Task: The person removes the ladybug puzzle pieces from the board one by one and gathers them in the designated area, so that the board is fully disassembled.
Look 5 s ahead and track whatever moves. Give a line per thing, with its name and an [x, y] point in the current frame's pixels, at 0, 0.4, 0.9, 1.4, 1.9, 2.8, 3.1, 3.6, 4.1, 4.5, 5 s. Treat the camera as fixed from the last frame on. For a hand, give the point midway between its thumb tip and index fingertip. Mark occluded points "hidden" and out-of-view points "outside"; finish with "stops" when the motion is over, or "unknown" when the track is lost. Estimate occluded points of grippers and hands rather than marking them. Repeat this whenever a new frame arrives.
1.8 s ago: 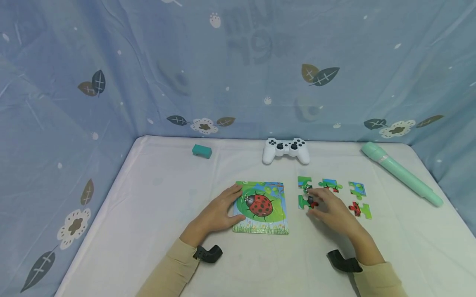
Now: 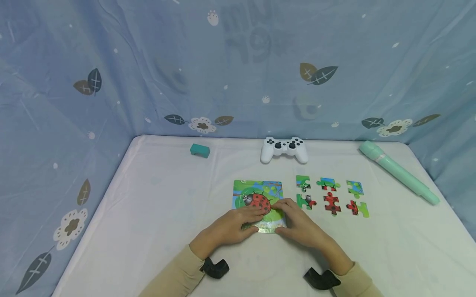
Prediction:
green and white corner puzzle piece: [277, 224] [277, 224] [276, 222] [302, 214] [353, 224] [365, 232] stops
right hand: [274, 220] [274, 220] [276, 218] [304, 214] [354, 223] [365, 231] [366, 231] [353, 224] [296, 219] [264, 222] [264, 224]

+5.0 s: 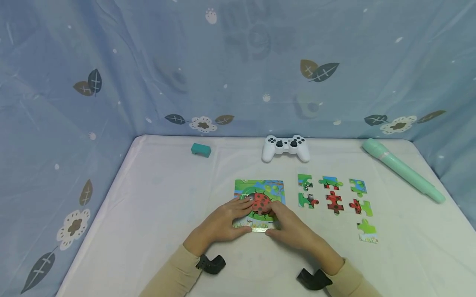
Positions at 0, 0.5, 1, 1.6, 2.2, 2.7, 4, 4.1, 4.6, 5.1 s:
edge puzzle piece with ladybug legs and grass: [260, 224] [259, 224] [276, 216] [320, 223] [339, 227] stops
right hand: [265, 223] [265, 220] [282, 215] [325, 224] [344, 228] [344, 227] [249, 217] stops

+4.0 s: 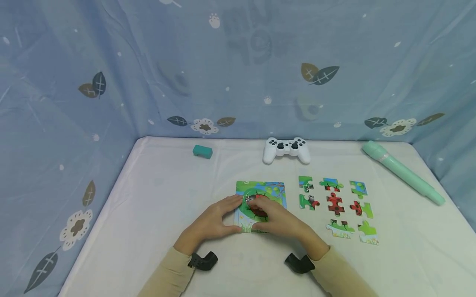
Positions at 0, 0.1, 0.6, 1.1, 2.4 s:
corner puzzle piece with leaf and grass: [245, 223] [244, 222] [244, 221] [245, 221] [285, 216]
right hand: [251, 218] [247, 217] [247, 220] [247, 219] [287, 216]

